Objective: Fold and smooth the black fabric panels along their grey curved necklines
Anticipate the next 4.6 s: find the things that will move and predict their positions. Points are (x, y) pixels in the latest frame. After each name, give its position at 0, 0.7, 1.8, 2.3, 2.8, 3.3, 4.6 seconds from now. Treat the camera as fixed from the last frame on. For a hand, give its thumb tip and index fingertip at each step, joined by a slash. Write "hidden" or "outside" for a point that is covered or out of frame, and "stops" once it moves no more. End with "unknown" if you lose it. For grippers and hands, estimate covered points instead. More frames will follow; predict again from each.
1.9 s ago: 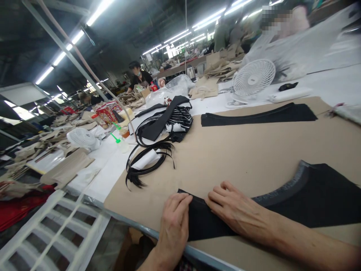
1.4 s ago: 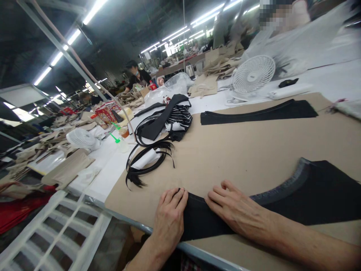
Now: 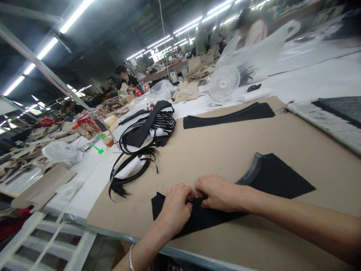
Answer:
black curved fabric panel: (223, 212) (221, 213) (226, 222) (224, 224) stops
left hand: (187, 205)/(195, 202) (190, 203)/(201, 204) (190, 212)/(199, 206) (195, 212)/(207, 210) (200, 231)/(213, 211) (201, 235)/(213, 212) (187, 223)/(191, 206)
right hand: (205, 205)/(202, 199) (208, 202)/(205, 206) (208, 215)/(205, 210) (221, 211)/(215, 208) (223, 217)/(222, 220) stops

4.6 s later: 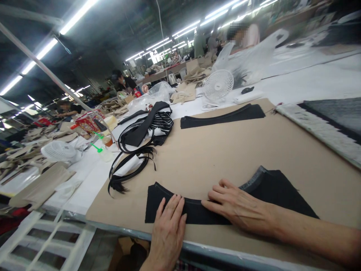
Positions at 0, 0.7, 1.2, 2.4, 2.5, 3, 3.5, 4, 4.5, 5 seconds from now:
black curved fabric panel: (215, 215) (217, 209) (218, 209) (221, 212) (218, 218) (213, 219) (217, 224) (216, 220) (211, 216) (208, 215)
left hand: (181, 214)/(186, 199) (206, 201)/(218, 196) (205, 202)/(217, 200) (214, 223)/(220, 204) (209, 224)/(218, 209) (191, 215)/(196, 200) (224, 216)/(236, 212) (222, 209)/(236, 211) (220, 232)/(236, 214) (232, 228)/(241, 211)
right hand: (215, 207)/(210, 211) (226, 199)/(220, 198) (230, 198)/(222, 198) (235, 208)/(224, 208) (234, 212)/(225, 213) (232, 214)/(223, 212) (243, 217)/(238, 214) (248, 211)/(239, 212) (249, 216)/(246, 219) (251, 219)/(247, 218)

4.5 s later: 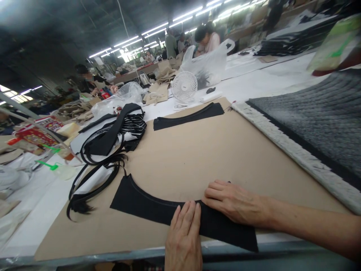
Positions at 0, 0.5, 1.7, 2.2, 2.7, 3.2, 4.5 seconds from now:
left hand: (188, 228)/(200, 206) (198, 221)/(205, 203) (212, 218)/(219, 200) (216, 203)/(229, 199) (218, 207)/(228, 192) (219, 205)/(230, 191) (211, 215)/(218, 197)
right hand: (211, 205)/(209, 209) (212, 207)/(210, 208) (228, 197)/(223, 198) (232, 194)/(235, 194) (237, 193)/(239, 197) (243, 194)/(239, 194) (237, 209)/(221, 203)

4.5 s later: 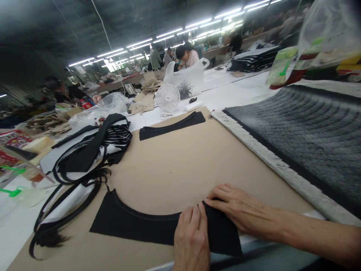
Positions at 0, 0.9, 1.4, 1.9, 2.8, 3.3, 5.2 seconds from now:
black curved fabric panel: (162, 229) (171, 231) (162, 227) (179, 180) (173, 125) (169, 129) (169, 129)
left hand: (199, 222)/(205, 203) (183, 243)/(177, 213) (111, 210)/(105, 203) (142, 175)/(140, 175) (152, 130)/(149, 123) (183, 133)/(184, 131) unknown
right hand: (221, 212)/(208, 208) (200, 223)/(188, 217) unknown

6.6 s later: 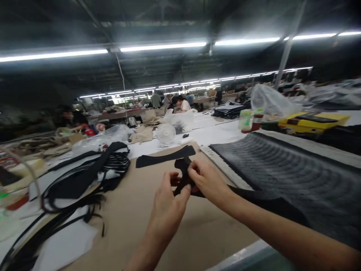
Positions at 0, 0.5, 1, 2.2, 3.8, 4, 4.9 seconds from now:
black curved fabric panel: (237, 194) (182, 233) (167, 247) (178, 235) stops
white paper sheet: (67, 242) (67, 242) (67, 242) (67, 242) outside outside hidden
right hand: (191, 170)/(190, 175) (151, 231)/(145, 223) (223, 262)/(208, 245) unknown

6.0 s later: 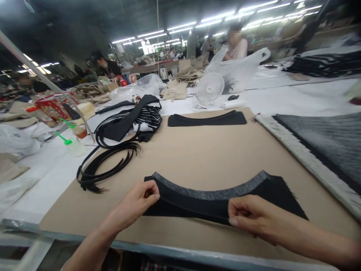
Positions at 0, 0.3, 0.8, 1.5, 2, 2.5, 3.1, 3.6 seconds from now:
narrow black strip: (192, 212) (199, 227) (222, 228) (218, 203) (215, 200) stops
left hand: (161, 195)/(156, 200) (171, 208)/(178, 201) (205, 224)/(208, 241) (205, 198)/(203, 206) (202, 196)/(202, 202) stops
right hand: (232, 224)/(239, 229) (237, 234)/(241, 239) (243, 230)/(252, 243) (233, 198)/(238, 209) (229, 196)/(232, 205) (228, 195)/(231, 204) stops

